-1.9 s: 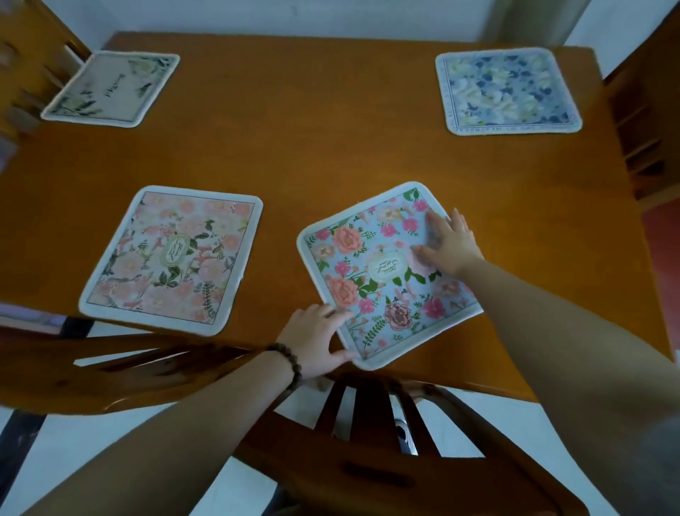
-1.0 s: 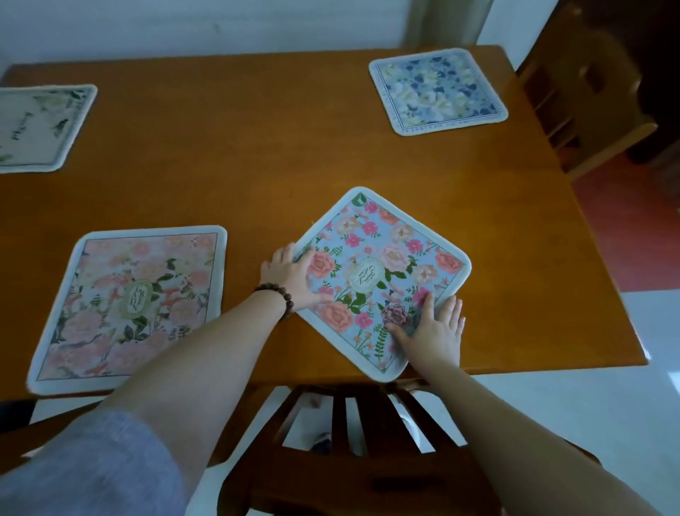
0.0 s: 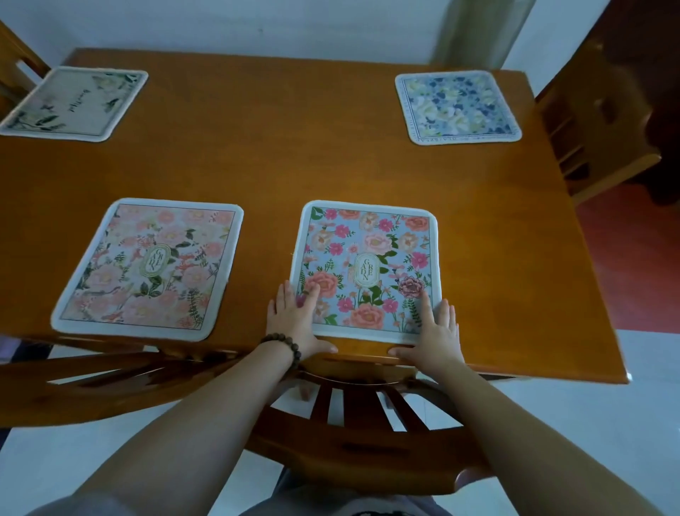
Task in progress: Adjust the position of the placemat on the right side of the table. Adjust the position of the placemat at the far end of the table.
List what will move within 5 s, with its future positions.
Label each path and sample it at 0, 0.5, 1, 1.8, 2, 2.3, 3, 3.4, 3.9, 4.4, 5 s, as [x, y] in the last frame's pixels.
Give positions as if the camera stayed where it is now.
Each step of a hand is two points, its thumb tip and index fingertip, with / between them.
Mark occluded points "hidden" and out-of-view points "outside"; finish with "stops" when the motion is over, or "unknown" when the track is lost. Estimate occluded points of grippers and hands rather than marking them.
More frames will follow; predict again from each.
light blue placemat with pink roses: [367, 270] [372, 285] [372, 283] [376, 283] [375, 282] [373, 275] stops
left hand: [339, 348]/[315, 281] [333, 357]/[319, 301] [336, 359]/[312, 295] [341, 355]/[318, 293] [344, 354]/[319, 293] [349, 323]/[330, 283] [568, 337]/[552, 285] outside/[679, 298] outside [667, 97]/[619, 84] [539, 88]/[503, 92]
right hand: [387, 347]/[428, 289] [407, 360]/[436, 304] [397, 361]/[433, 302] [402, 358]/[436, 305] [402, 357]/[437, 302] [416, 342]/[450, 303] [642, 356]/outside outside outside outside [561, 55]/[546, 43]

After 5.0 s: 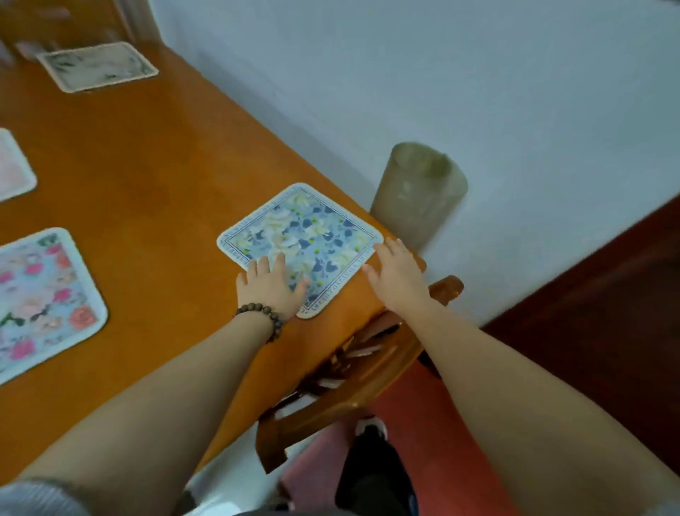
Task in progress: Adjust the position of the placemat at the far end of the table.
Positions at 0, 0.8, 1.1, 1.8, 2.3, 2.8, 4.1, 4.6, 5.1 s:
blue placemat with white flowers and lettered border: [300, 241] [308, 242] [305, 247] [266, 279] [267, 274] [271, 270] [275, 276] stops
left hand: [306, 275]/[278, 250] [300, 270]/[261, 260] [305, 273]/[265, 262] [267, 310]/[224, 301] [287, 317]/[246, 307] [240, 293]/[195, 274] [265, 323]/[233, 296] [240, 280]/[195, 270] [245, 321]/[214, 311]
right hand: [365, 261]/[377, 240] [352, 236]/[352, 218] [337, 237]/[342, 218] [300, 268]/[303, 242] [292, 249]/[288, 227] [303, 287]/[325, 250] [291, 267]/[294, 231] [297, 307]/[308, 269] [311, 269]/[300, 246]

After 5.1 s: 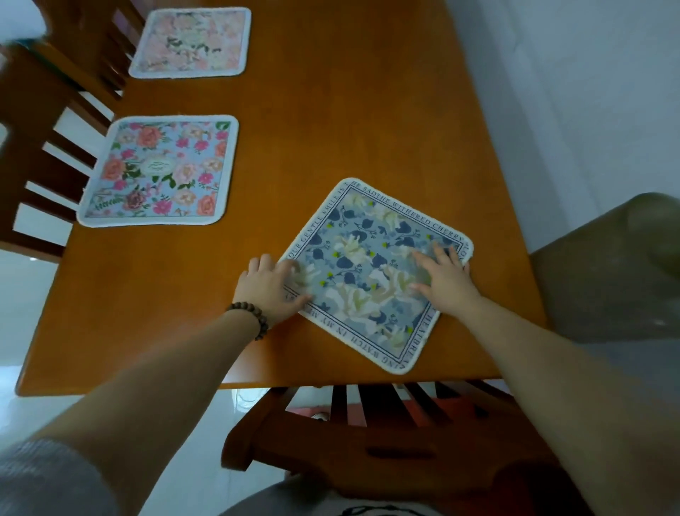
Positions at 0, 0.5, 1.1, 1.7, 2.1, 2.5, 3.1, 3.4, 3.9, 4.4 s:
blue placemat with white flowers and lettered border: [372, 267] [377, 277] [377, 281] [382, 296] stops
left hand: [312, 293]/[295, 265] [329, 339]/[304, 275] [345, 378]/[318, 293] [347, 384]/[320, 308] [345, 378]/[316, 300] [356, 373]/[321, 294] [338, 326]/[301, 273] [328, 283]/[286, 235] [339, 268]/[300, 222] [341, 267]/[299, 226]
right hand: [410, 281]/[415, 248] [392, 333]/[439, 287] [408, 371]/[442, 295] [420, 377]/[447, 305] [418, 377]/[445, 303] [414, 370]/[449, 296] [428, 316]/[450, 276] [426, 277]/[461, 237] [412, 263]/[440, 223] [415, 261]/[444, 225]

